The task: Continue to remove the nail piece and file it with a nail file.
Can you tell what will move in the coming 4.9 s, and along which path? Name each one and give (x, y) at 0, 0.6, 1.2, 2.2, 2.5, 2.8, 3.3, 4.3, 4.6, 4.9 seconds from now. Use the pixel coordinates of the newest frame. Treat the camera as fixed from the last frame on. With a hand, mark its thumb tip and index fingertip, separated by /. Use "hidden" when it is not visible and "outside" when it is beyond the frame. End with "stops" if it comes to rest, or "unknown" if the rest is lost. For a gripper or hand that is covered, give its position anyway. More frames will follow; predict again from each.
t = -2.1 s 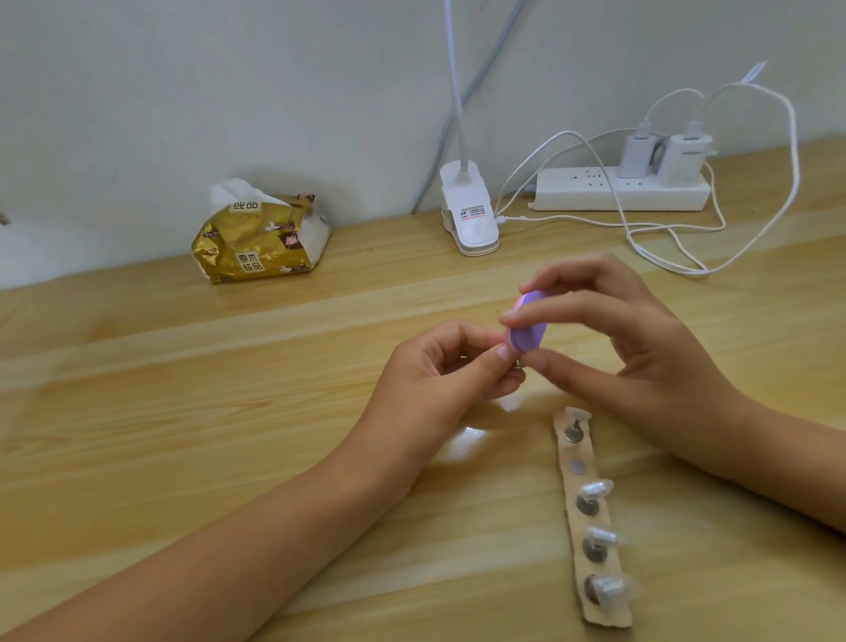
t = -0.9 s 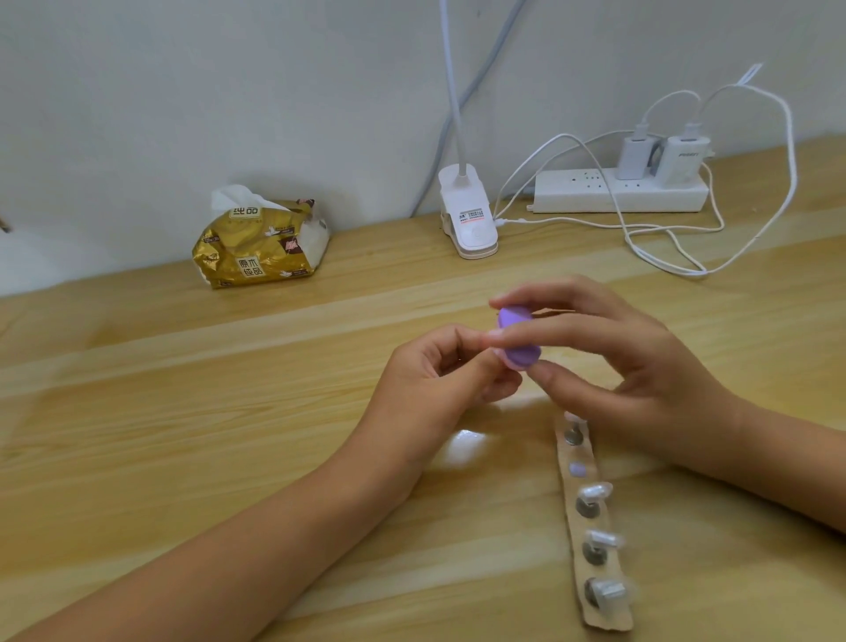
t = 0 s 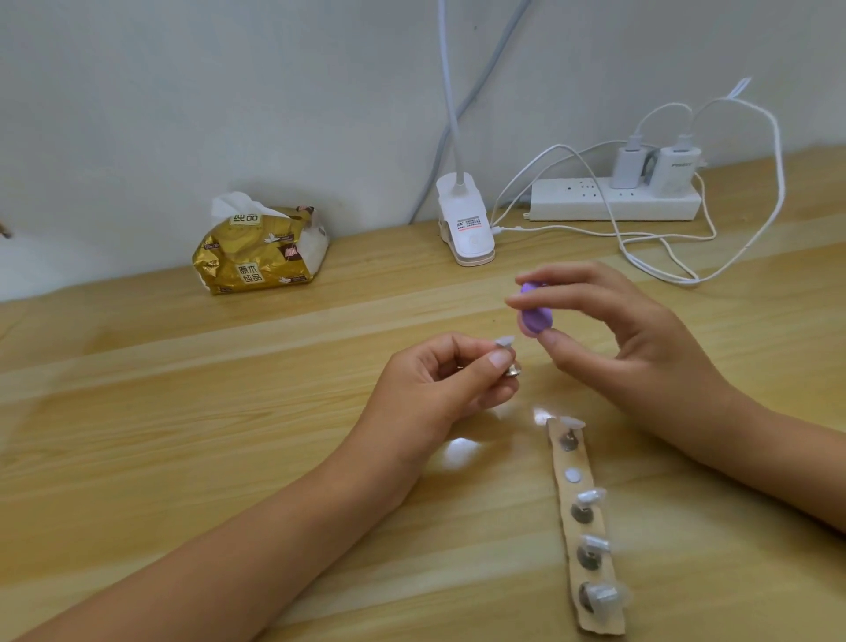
purple and pink nail buffer: (534, 311) (525, 332) (539, 341) (534, 331) (538, 321) (540, 315) (554, 332) (550, 305) (531, 335) (538, 331)
nail tip on metal stand: (508, 357) (504, 359) (513, 363) (581, 457) (589, 458) stops
nail tip on metal stand: (586, 504) (586, 504) (586, 504) (586, 504) (588, 502) (604, 508) (531, 365) (520, 351) stops
left hand: (502, 355)/(508, 357) (502, 357)/(508, 358) (520, 371)/(517, 373) (570, 450)/(573, 438) (578, 490)/(593, 462) (600, 505)/(607, 496) (539, 372)/(556, 366) (529, 367)/(540, 373) (524, 360)/(542, 368) (520, 365)/(540, 370)
right hand: (532, 340)/(513, 296) (526, 349)/(504, 315) (550, 352)/(514, 325) (538, 339)/(514, 316) (546, 331)/(517, 301) (558, 316)/(515, 302) (568, 340)/(525, 303) (550, 311)/(526, 289) (548, 335)/(503, 311) (548, 328)/(505, 316)

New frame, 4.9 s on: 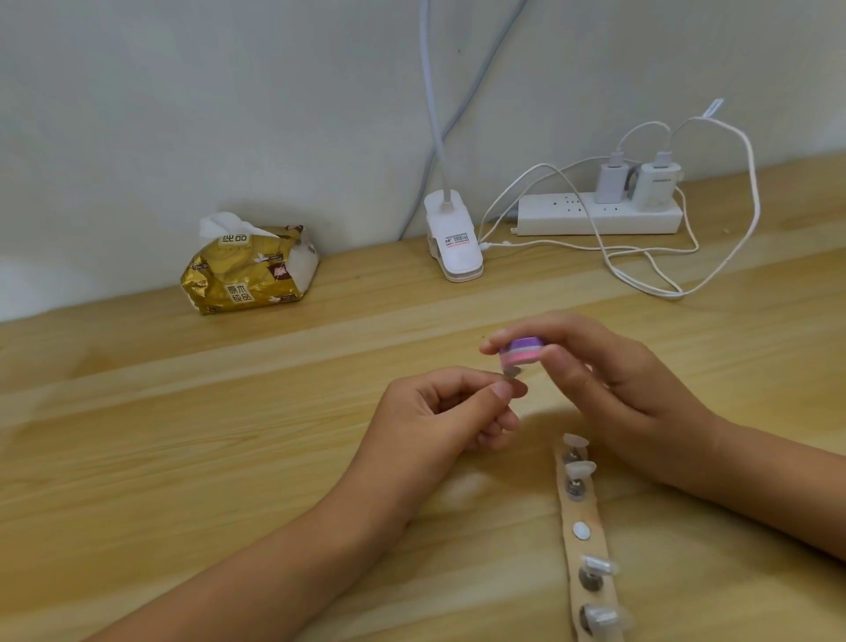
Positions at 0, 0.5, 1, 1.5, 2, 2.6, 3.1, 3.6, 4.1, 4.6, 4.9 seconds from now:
nail tip on metal stand: (512, 373) (514, 380) (521, 384) (508, 377) (505, 375) (501, 365) (498, 363) (493, 355) (499, 363) stops
left hand: (508, 385)/(527, 389) (510, 393)/(504, 392) (516, 398)/(508, 403) (510, 388)/(500, 395) (507, 385)/(498, 392) (500, 382)/(488, 387) (498, 379)/(490, 386) (493, 372)/(509, 361) (508, 382)/(504, 386) stops
right hand: (533, 348)/(491, 337) (535, 343)/(499, 319) (529, 350)/(495, 340) (531, 346)/(500, 337) (524, 346)/(500, 337) (528, 333)/(506, 330) (526, 335)/(508, 329) (541, 328)/(514, 312) (541, 357)/(515, 324) (545, 346)/(509, 322) (535, 357)/(505, 330)

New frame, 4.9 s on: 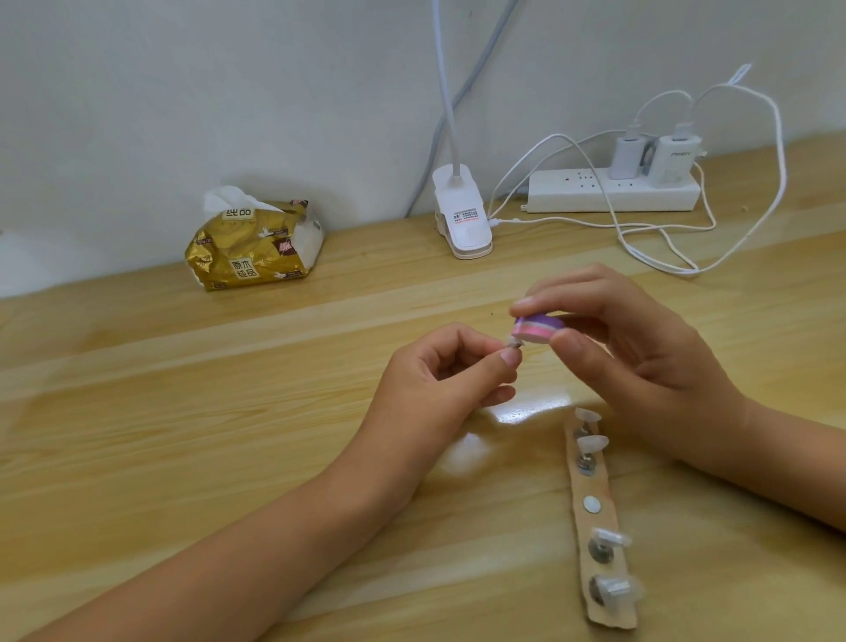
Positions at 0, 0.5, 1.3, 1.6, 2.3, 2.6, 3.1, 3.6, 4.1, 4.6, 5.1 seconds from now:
purple and pink nail buffer: (538, 328) (525, 328) (549, 313) (543, 325) (532, 341) (540, 331) (541, 336) (552, 294) (532, 341) (524, 329) (522, 320)
left hand: (518, 352)/(520, 363) (519, 357)/(521, 365) (530, 359)/(526, 348) (531, 364)/(522, 356) (520, 363)/(518, 359) (513, 359)/(516, 359) (514, 359)/(515, 356) (511, 350)/(519, 345) (500, 345)/(516, 352) stops
right hand: (549, 329)/(518, 302) (539, 334)/(516, 308) (564, 308)/(545, 289) (540, 323)/(531, 306) (532, 320)/(525, 317) (549, 315)/(535, 309) (537, 317)/(535, 319) (570, 293)/(549, 268) (546, 335)/(505, 319) (549, 329)/(504, 315) (537, 327)/(504, 312)

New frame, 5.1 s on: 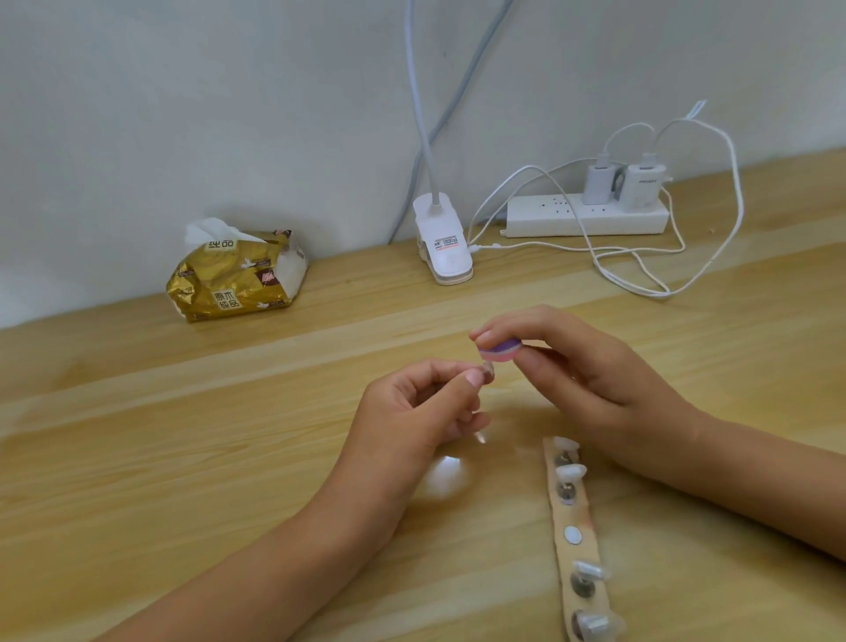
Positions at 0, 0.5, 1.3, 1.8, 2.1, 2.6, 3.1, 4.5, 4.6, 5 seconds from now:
purple and pink nail buffer: (500, 348) (500, 357) (527, 309) (533, 307) (535, 307) (547, 290) (527, 319) (508, 356) stops
nail tip on metal stand: (488, 371) (487, 373) (489, 360) (583, 505) (580, 520) (586, 514) stops
nail tip on metal stand: (587, 577) (587, 577) (587, 577) (587, 577) (587, 577) (598, 573) (482, 384) (500, 378) stops
left hand: (481, 374)/(498, 380) (483, 376)/(498, 374) (495, 368)/(510, 359) (583, 512)/(577, 506) (569, 508)/(568, 503) (590, 574)/(601, 556) (506, 401)/(515, 396) (504, 394)/(501, 398) stops
right hand: (514, 355)/(482, 341) (515, 352)/(479, 337) (551, 297)/(514, 288) (555, 289)/(524, 284) (557, 289)/(526, 284) (566, 282)/(546, 268) (546, 318)/(513, 297) (510, 356)/(491, 338) stops

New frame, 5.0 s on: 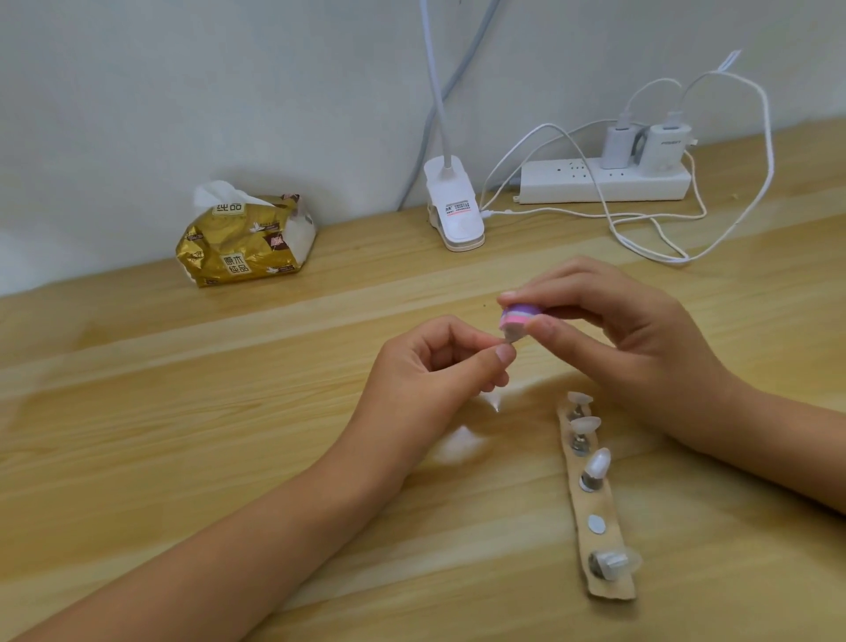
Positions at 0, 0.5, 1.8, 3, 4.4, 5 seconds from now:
purple and pink nail buffer: (520, 319) (528, 314) (538, 286) (520, 331) (518, 329) (526, 325)
nail tip on metal stand: (512, 336) (508, 332) (494, 321) (505, 338) stops
left hand: (513, 352)/(508, 356) (511, 347)/(504, 350) (495, 339)/(504, 327) (504, 347)/(502, 352) stops
right hand: (519, 320)/(505, 297) (525, 313)/(512, 297) (550, 287)/(532, 264) (516, 341)/(511, 319) (522, 313)/(511, 311) (524, 315)/(520, 312)

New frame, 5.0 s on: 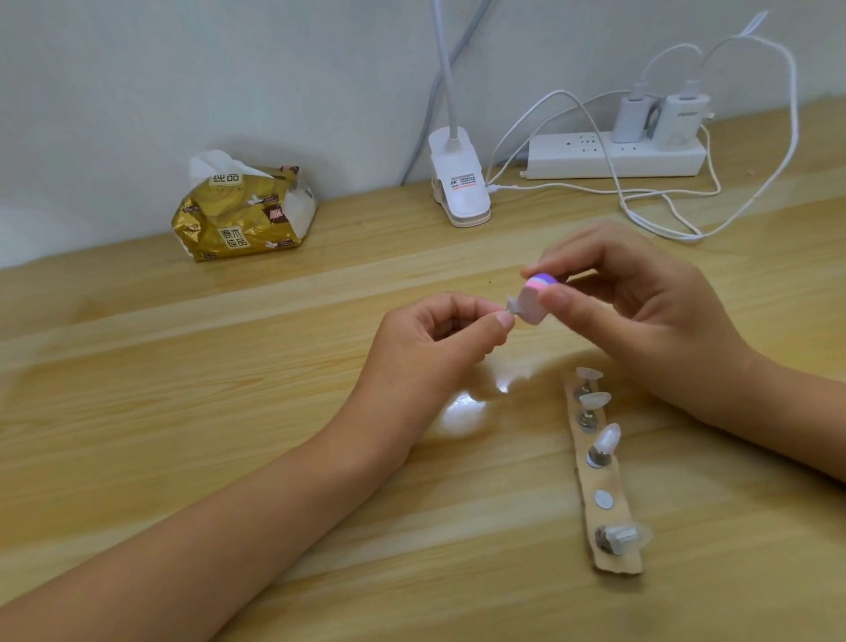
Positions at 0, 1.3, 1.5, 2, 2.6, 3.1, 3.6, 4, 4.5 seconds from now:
purple and pink nail buffer: (535, 298) (535, 300) (527, 313) (528, 315) (529, 313) (541, 260) (530, 276) (524, 295) (523, 293)
nail tip on metal stand: (513, 306) (510, 304) (511, 303) (508, 304) (507, 297) (497, 288) (515, 308) (505, 304) (503, 303)
left hand: (510, 318)/(514, 324) (506, 314)/(512, 319) (506, 315)/(512, 320) (505, 313)/(511, 318) (506, 310)/(513, 313) (494, 306)/(506, 297) (511, 321)/(516, 321) stops
right hand: (534, 287)/(529, 285) (541, 285)/(535, 282) (533, 292)/(528, 293) (535, 292)/(531, 296) (530, 297)/(529, 300) (534, 292)/(538, 249) (531, 299)/(514, 256) (528, 309)/(510, 273) (529, 312)/(508, 282)

